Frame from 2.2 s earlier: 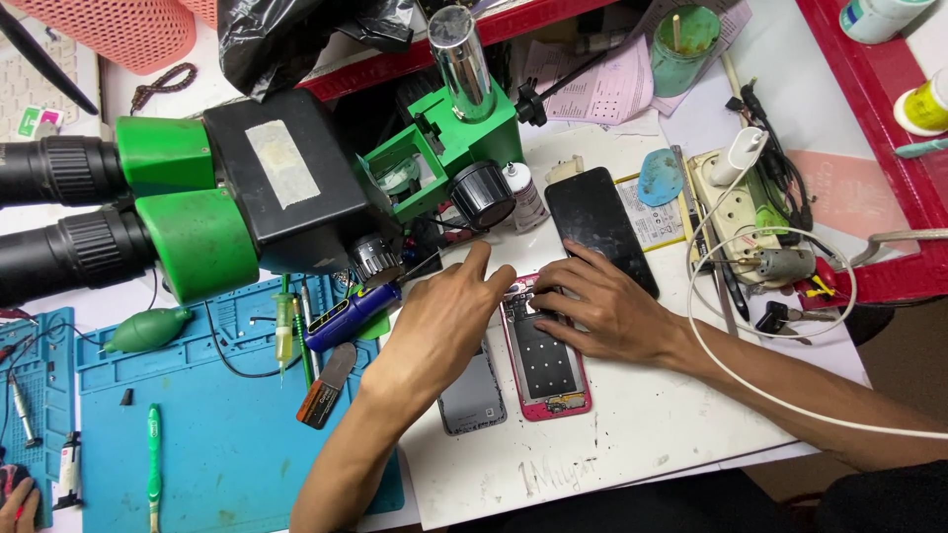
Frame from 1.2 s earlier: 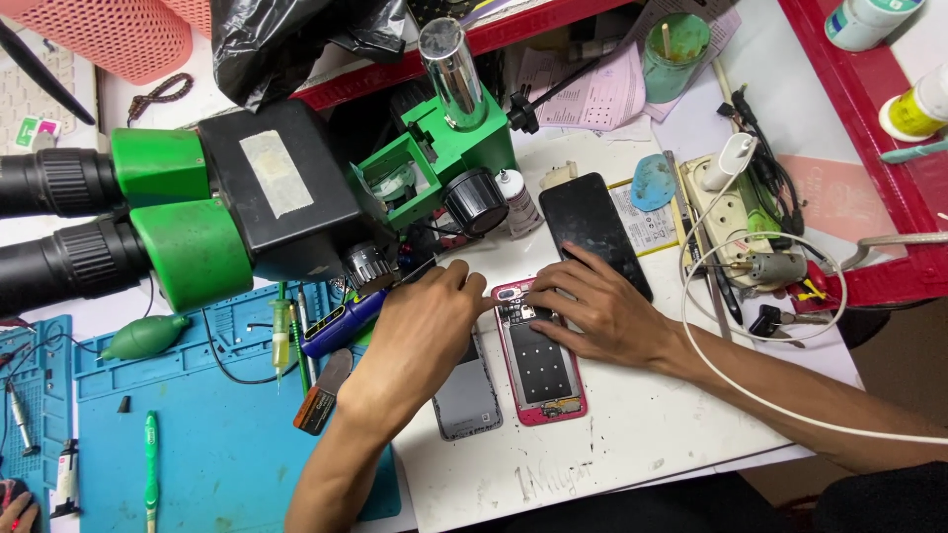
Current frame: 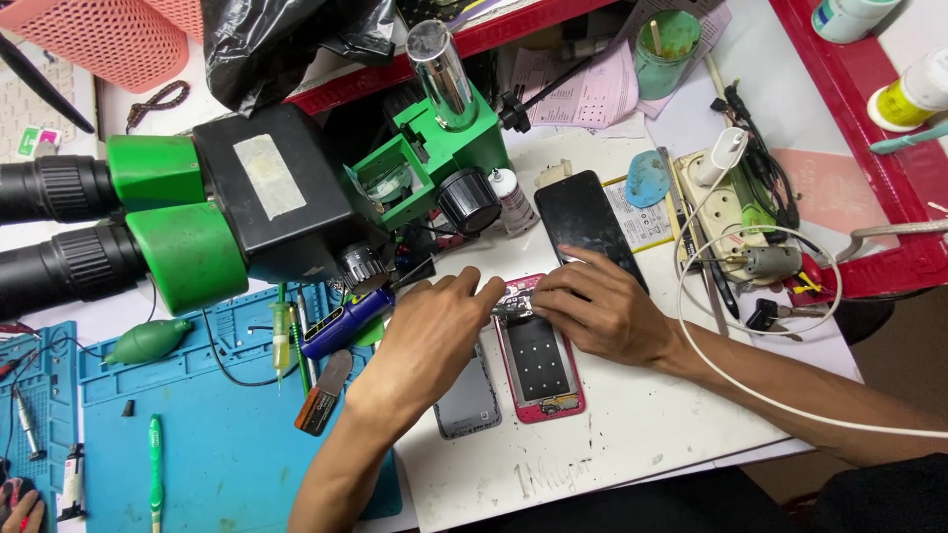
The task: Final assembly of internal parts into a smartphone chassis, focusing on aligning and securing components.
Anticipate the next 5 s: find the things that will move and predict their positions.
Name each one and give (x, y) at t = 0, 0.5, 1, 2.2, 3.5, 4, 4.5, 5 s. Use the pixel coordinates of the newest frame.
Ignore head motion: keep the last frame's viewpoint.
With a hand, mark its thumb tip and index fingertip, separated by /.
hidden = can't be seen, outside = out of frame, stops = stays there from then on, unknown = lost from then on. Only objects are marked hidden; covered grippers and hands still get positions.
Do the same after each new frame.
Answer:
left hand: (483, 320)/(485, 307) (480, 320)/(494, 304) (477, 319)/(491, 303) (482, 303)/(477, 296) (503, 294)/(519, 282) (496, 292)/(518, 281) (492, 292)/(511, 284) (482, 295)/(499, 281)
right hand: (535, 307)/(533, 305) (530, 315)/(527, 312) (529, 316)/(528, 303) (529, 317)/(533, 294) (529, 317)/(534, 295) (530, 318)/(536, 297) stops

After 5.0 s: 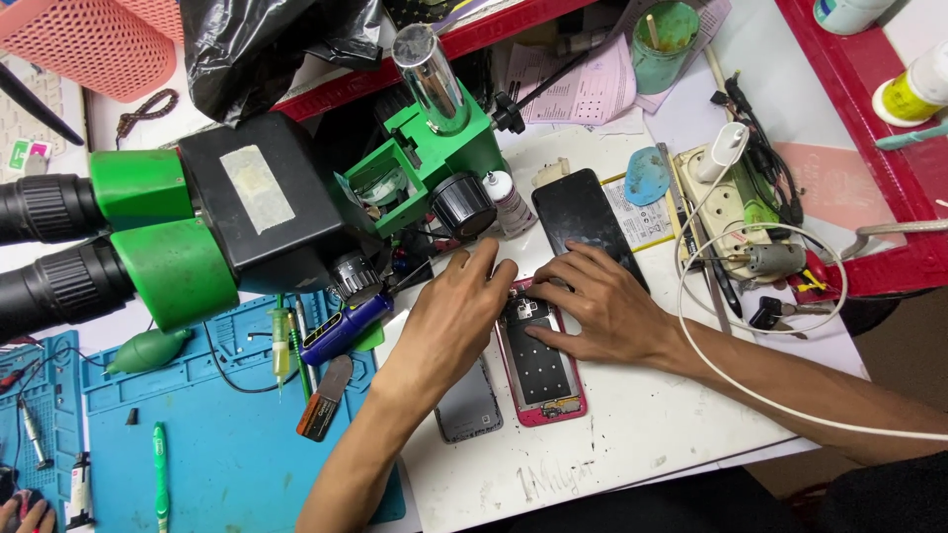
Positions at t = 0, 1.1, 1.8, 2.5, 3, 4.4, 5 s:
left hand: (479, 299)/(496, 284) (478, 306)/(496, 293) (475, 313)/(497, 297) (487, 314)/(513, 299) (492, 312)/(517, 296) (494, 303)/(481, 294) (493, 306)/(489, 298)
right hand: (529, 328)/(532, 297) (536, 311)/(537, 299) stops

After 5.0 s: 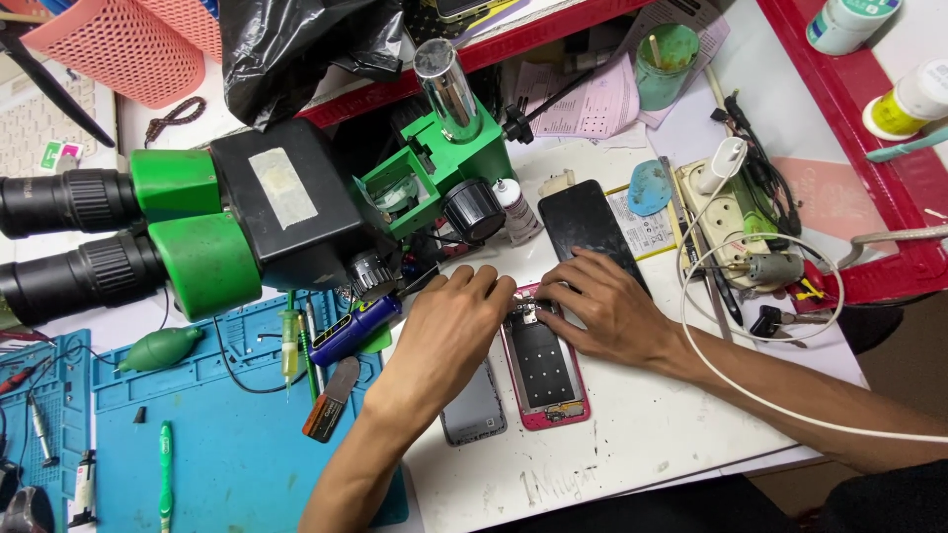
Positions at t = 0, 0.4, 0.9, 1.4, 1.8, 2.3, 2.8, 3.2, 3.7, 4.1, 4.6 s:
thin metal tweezers: (424, 280) (424, 282) (424, 281) (425, 280) (495, 292) (507, 294) (419, 279) (422, 280) hidden hidden hidden

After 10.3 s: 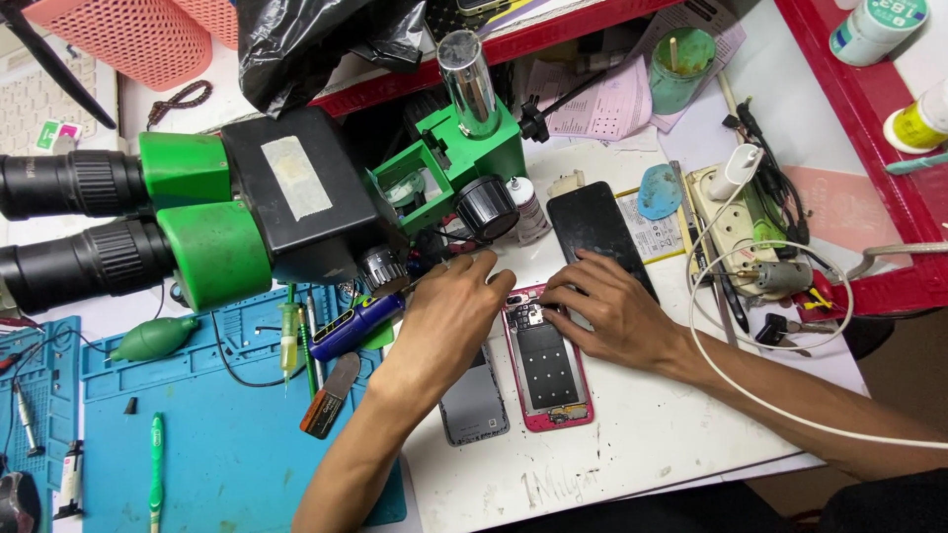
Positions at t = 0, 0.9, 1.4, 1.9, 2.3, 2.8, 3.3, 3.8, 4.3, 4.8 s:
left hand: (475, 305)/(497, 296) (480, 297)/(494, 281) (474, 305)/(496, 292) (477, 305)/(501, 288) (483, 302)/(503, 291) (487, 293)/(492, 288) (461, 301)/(481, 290) (458, 313)/(489, 289) (456, 314)/(491, 284) (467, 308)/(496, 293)
right hand: (547, 312)/(547, 306) (548, 312)/(546, 305) (547, 312)/(547, 306) (548, 311)/(548, 306) (546, 313)/(547, 307) (542, 424)/(531, 380) (551, 432)/(523, 391) (549, 433)/(521, 391) (551, 433)/(522, 394) (549, 428)/(513, 389)

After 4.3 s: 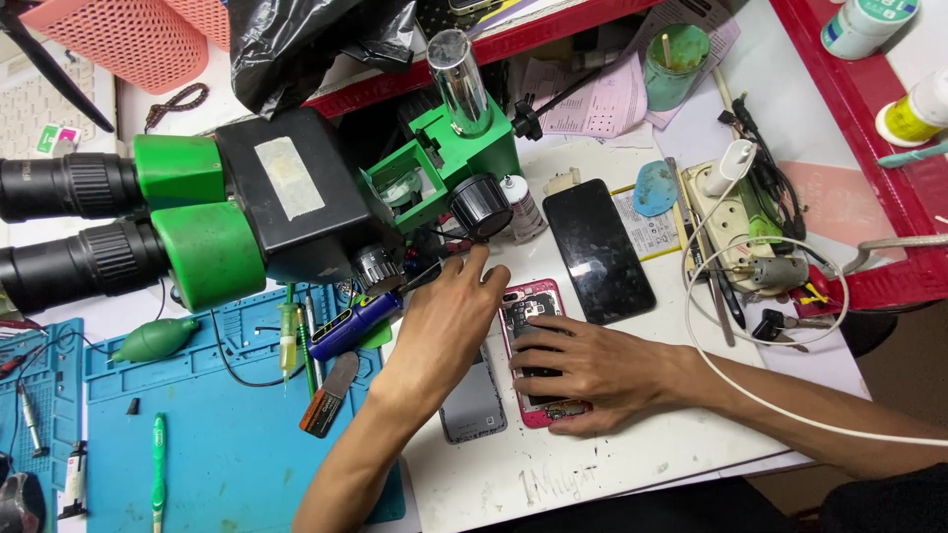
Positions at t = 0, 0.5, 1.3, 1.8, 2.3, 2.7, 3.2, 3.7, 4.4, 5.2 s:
thin metal tweezers: (425, 275) (425, 273) (489, 286) (494, 283) (488, 287) (491, 286) (505, 292) hidden hidden hidden
left hand: (453, 312)/(487, 281) (464, 306)/(492, 290) (484, 291)/(468, 291) (471, 292)/(481, 280) (454, 322)/(469, 288) (463, 310)/(476, 288) (492, 294)/(493, 290) (518, 288)/(514, 286) (507, 285)/(513, 284) (521, 300)/(524, 302)
right hand: (548, 429)/(518, 391) (546, 424)/(510, 386) (539, 403)/(523, 367) (543, 319)/(546, 313) (543, 317)/(548, 316) (543, 317)/(548, 316) (547, 313)/(550, 307) (547, 313)/(554, 300) (545, 315)/(534, 271) (542, 337)/(539, 295)

